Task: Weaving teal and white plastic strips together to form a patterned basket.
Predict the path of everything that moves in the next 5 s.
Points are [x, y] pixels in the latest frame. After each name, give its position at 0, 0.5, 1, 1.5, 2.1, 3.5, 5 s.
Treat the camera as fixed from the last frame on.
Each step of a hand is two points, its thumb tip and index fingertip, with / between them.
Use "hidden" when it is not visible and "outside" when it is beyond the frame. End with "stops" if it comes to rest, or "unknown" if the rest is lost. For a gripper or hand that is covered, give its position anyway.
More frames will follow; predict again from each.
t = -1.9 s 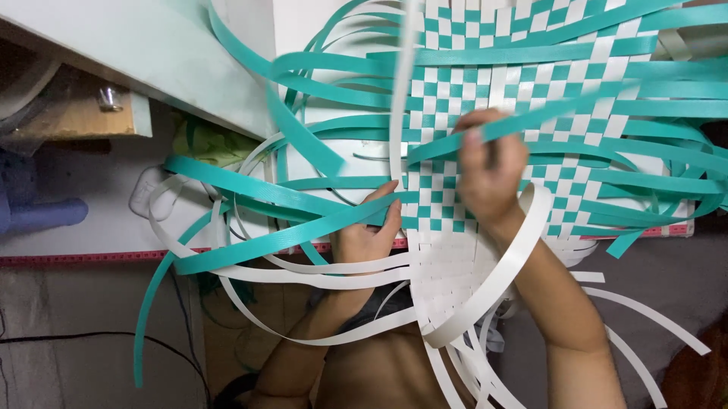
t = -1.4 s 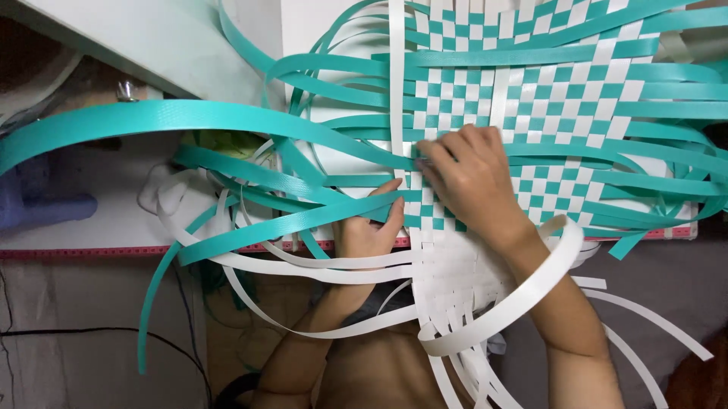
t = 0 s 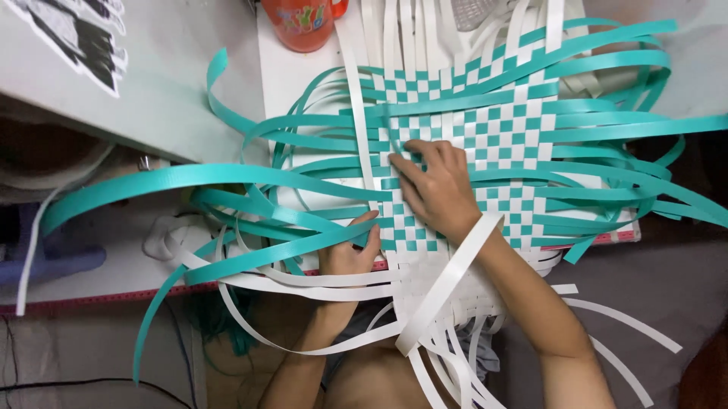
left hand: [375, 225]/[375, 205] [377, 224]/[379, 207] [377, 221]/[380, 205] [379, 218]/[379, 193] [380, 214]/[381, 191] [377, 206]/[377, 179] [375, 213]/[376, 194]
right hand: [404, 174]/[390, 160] [380, 191]/[371, 178] [390, 195]/[383, 188] [382, 203]/[384, 189] [394, 182]/[388, 177] [362, 174]/[376, 173] [378, 147]/[387, 148]

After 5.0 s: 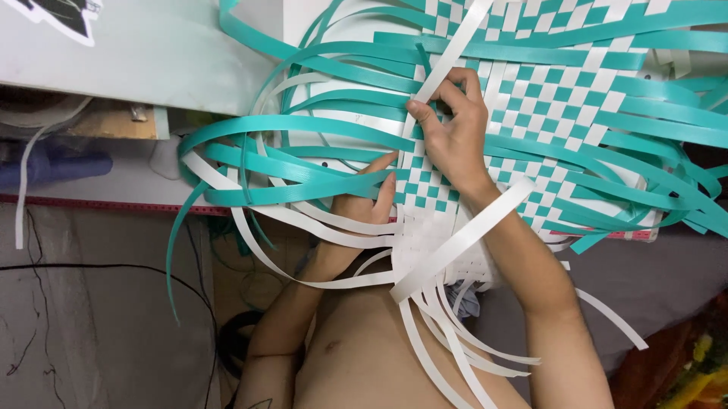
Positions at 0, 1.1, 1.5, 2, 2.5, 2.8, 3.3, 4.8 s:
left hand: [391, 173]/[396, 152] [384, 216]/[392, 192] [380, 200]/[396, 197] [396, 202]/[384, 212] [379, 215]/[392, 204] [381, 205]/[398, 195] [380, 197]/[373, 185] [400, 195]/[392, 186]
right hand: [410, 100]/[419, 103] [408, 103]/[429, 106] [408, 100]/[428, 104] [403, 100]/[421, 96] [403, 100]/[421, 94] [403, 100]/[421, 94] [402, 100]/[420, 93] [420, 86]/[428, 95]

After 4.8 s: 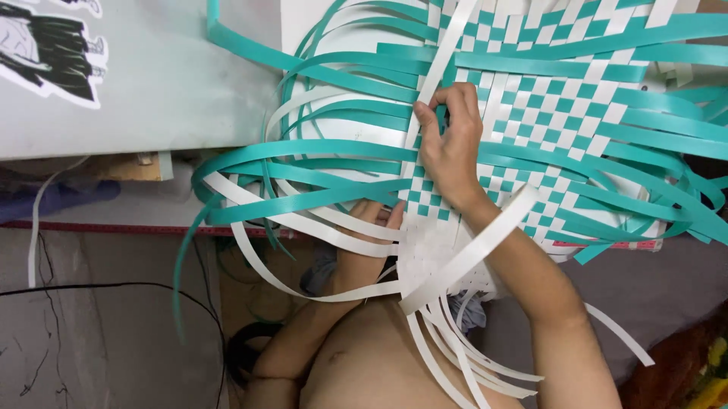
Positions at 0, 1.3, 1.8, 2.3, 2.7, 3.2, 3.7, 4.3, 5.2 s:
teal and white woven basket panel: [491, 148] [490, 144] [485, 144] [482, 141] [483, 145] [480, 148] [472, 157] [469, 159] [476, 159]
left hand: [402, 207]/[393, 197] [392, 190]/[388, 201] [389, 189]/[384, 200] [392, 189]/[385, 200] [392, 190]/[381, 208] [391, 212]/[402, 198] [370, 218]/[377, 195] [376, 231]/[388, 199] [420, 247]/[404, 226]
right hand: [420, 99]/[429, 108] [410, 151]/[404, 147] [397, 204]/[398, 191] [393, 216]/[396, 198] [394, 206]/[399, 206] [400, 207]/[403, 210] [407, 207]/[408, 211] [405, 207]/[407, 207] [400, 197]/[406, 213]

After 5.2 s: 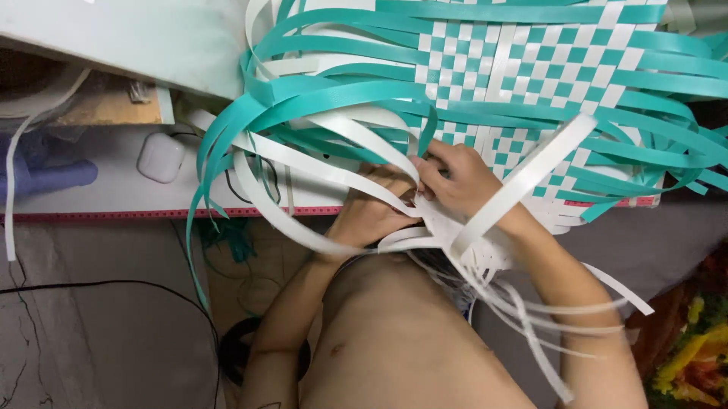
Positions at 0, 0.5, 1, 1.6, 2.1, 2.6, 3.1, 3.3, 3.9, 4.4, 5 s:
teal and white woven basket panel: [494, 111] [499, 120] [508, 115] [504, 102] [499, 101] [493, 112] [492, 108] [487, 107] [492, 105] [496, 101] [499, 102]
left hand: [435, 212]/[417, 191] [429, 188]/[414, 177] [431, 176]/[409, 180] [428, 180]/[405, 173] [420, 180]/[402, 183] [420, 189]/[412, 181] [416, 201]/[401, 182] [410, 213]/[394, 197] [398, 177]/[398, 171] [402, 161]/[399, 163] [401, 159]/[396, 167]
right hand: [414, 159]/[421, 176] [620, 180]/[602, 170] outside [614, 212]/[612, 192] [627, 226]/[613, 190] [663, 206]/[647, 183] [424, 182]/[406, 163] [428, 176]/[405, 160] [410, 161]/[401, 162] [411, 156]/[403, 147] [415, 134]/[395, 130]

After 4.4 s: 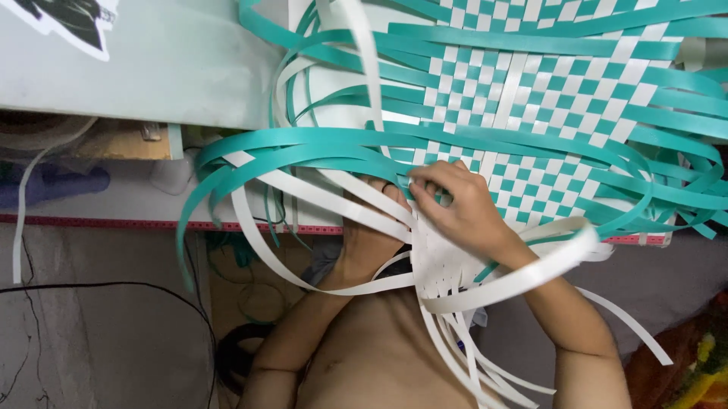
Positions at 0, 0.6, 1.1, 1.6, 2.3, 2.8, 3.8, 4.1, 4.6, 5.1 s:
left hand: [403, 191]/[400, 192] [402, 190]/[397, 197] [401, 184]/[394, 199] [396, 181]/[391, 195] [400, 176]/[392, 189] [402, 179]/[395, 190] [394, 219]/[400, 204] [406, 203]/[409, 195] [408, 210]/[408, 198] [404, 205]/[399, 180]
right hand: [412, 187]/[405, 177] [418, 166]/[398, 160] [401, 154]/[400, 156] [419, 122]/[410, 116] [401, 109]/[412, 122] [437, 90]/[437, 118] [444, 86]/[447, 108] stops

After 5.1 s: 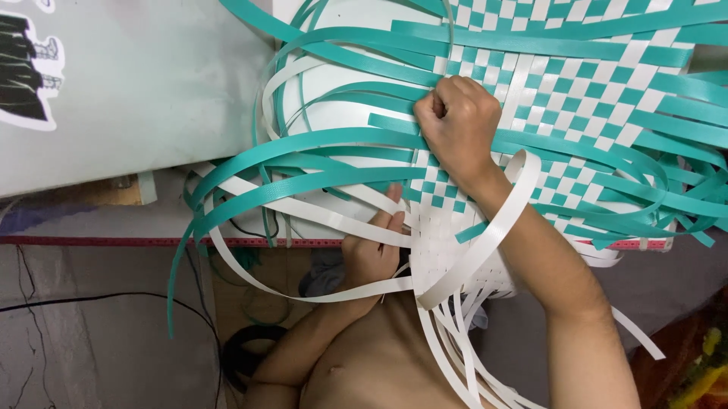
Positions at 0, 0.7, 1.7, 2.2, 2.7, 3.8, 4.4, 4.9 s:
left hand: [400, 216]/[395, 192] [399, 196]/[402, 171] [390, 179]/[381, 155] [395, 163]/[401, 137] [403, 166]/[403, 146] [403, 145]/[406, 136] [404, 138]/[407, 125] [402, 137]/[403, 122]
right hand: [440, 92]/[442, 117] [438, 94]/[441, 117] [437, 93]/[441, 117] [435, 92]/[434, 117] [431, 91]/[432, 117] [430, 96]/[443, 64] [433, 87]/[471, 34] [438, 88]/[425, 64]

